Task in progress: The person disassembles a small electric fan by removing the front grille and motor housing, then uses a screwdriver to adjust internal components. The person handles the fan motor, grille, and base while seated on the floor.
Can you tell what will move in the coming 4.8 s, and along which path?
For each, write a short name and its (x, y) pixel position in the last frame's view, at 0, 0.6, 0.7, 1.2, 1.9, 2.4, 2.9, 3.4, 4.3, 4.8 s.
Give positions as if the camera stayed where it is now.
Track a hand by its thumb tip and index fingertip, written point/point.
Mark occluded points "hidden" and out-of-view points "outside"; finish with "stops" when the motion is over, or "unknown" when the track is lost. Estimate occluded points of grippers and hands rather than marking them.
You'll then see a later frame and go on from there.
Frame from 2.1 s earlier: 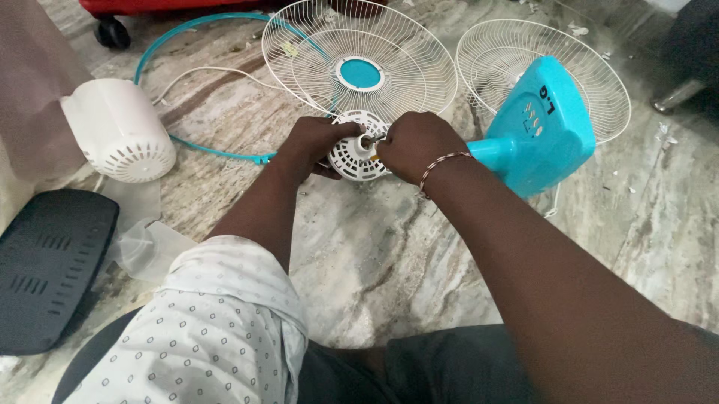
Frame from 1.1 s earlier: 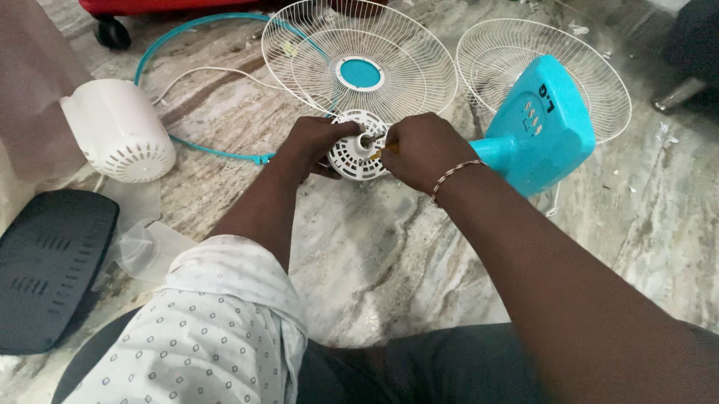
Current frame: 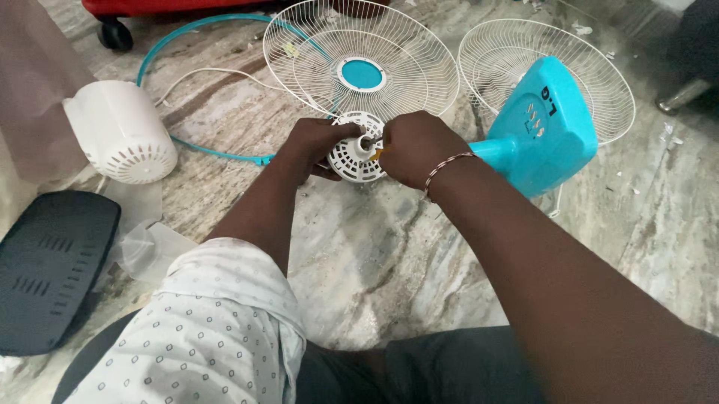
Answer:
right hand: (390, 156)/(392, 154) (379, 154)/(391, 147) (381, 154)/(393, 147) (377, 149)/(387, 147) (374, 149)/(385, 145) (377, 157)/(387, 148) (383, 164)/(388, 153) (368, 167)/(384, 161) (373, 159)/(384, 159) (381, 162)/(389, 173)

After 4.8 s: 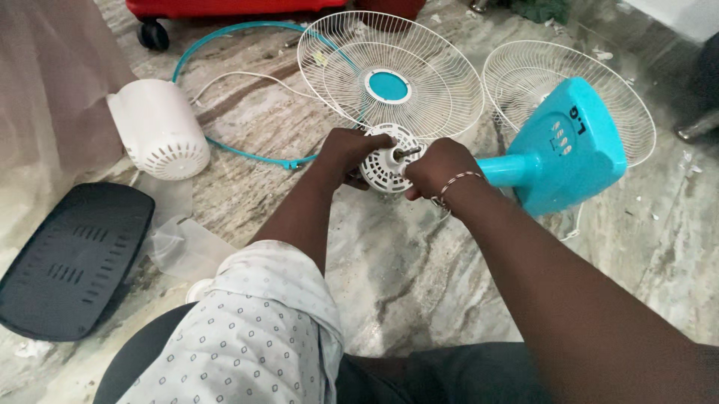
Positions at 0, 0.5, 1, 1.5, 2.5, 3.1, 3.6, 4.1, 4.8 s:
yellow-handled screwdriver: hidden hidden (407, 184) (368, 226) (333, 230) (438, 204) (465, 143) (408, 135) (399, 132)
right hand: (408, 171)/(416, 183) (411, 175)/(417, 167) (404, 178)/(395, 190) (360, 233)/(372, 234) (348, 238)/(344, 233) (436, 219)/(435, 216) (462, 152)/(464, 161) (397, 149)/(397, 147) (390, 143)/(394, 147)

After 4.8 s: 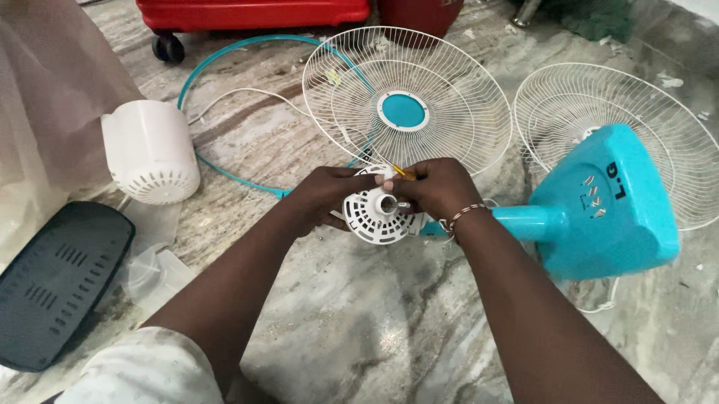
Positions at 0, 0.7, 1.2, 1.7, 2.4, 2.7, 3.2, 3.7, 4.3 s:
right hand: (387, 185)/(395, 187) (390, 190)/(390, 187) (385, 185)/(394, 181) (388, 183)/(400, 180) (391, 179)/(398, 182) (385, 179)/(402, 181) (389, 172)/(399, 168) (393, 186)/(393, 171) (388, 179)/(395, 173)

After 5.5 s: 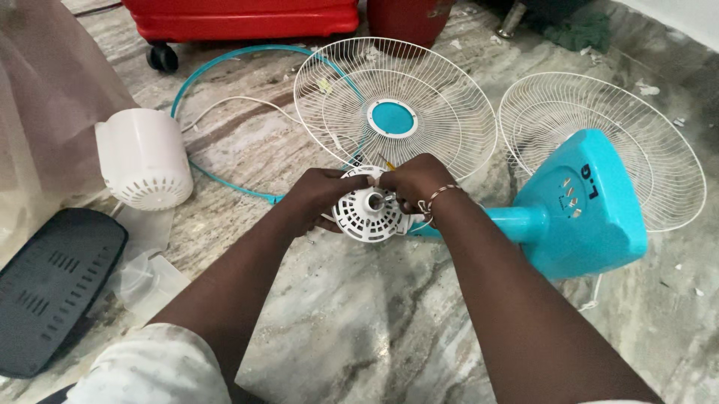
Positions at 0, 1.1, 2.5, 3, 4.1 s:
turquoise fan body with white motor: (509, 224) (511, 221) (506, 229) (508, 228) (479, 226)
right hand: (381, 182)/(389, 193) (386, 168)/(388, 179) (398, 180)/(403, 171) (393, 180)/(402, 167) (394, 159)/(394, 153)

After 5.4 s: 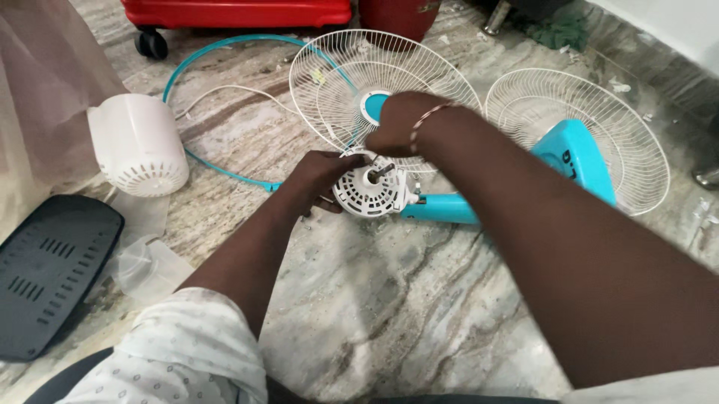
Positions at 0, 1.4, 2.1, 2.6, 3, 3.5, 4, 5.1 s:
yellow-handled screwdriver: hidden (378, 153) (380, 154) (381, 154) (404, 141) (432, 126) (393, 159) (382, 155)
turquoise fan body with white motor: (470, 210) (461, 214) (513, 217) (487, 217) (460, 216) (487, 208) stops
left hand: (360, 155)/(361, 168) (361, 162)/(358, 173) (362, 161)/(356, 174) (363, 157)/(356, 173) (362, 162)/(356, 174) (364, 149)/(357, 174) (358, 138)/(349, 176) (323, 157)/(324, 149)
right hand: (380, 140)/(403, 136) (394, 141)/(398, 133) (379, 144)/(381, 137) (392, 155)/(402, 150) (392, 150)/(396, 144) (418, 131)/(439, 161) (384, 167)/(379, 161) (380, 169)/(379, 154)

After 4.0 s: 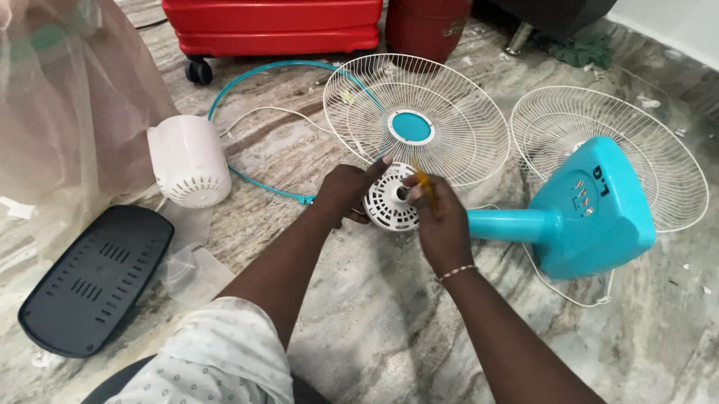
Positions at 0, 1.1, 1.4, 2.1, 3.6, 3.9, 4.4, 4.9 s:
yellow-handled screwdriver: (422, 180) (411, 176) (404, 189) (403, 188) (406, 179) stops
left hand: (388, 159)/(378, 195) (353, 177)/(353, 169) (362, 184)/(363, 172) (376, 190)/(372, 182) (379, 187)/(372, 186) (382, 185)/(378, 180) (374, 191)/(377, 178) (378, 193)/(375, 191)
right hand: (414, 188)/(408, 181) (409, 190)/(408, 175) (417, 204)/(412, 184) (415, 203)/(411, 182) (408, 193)/(413, 178) stops

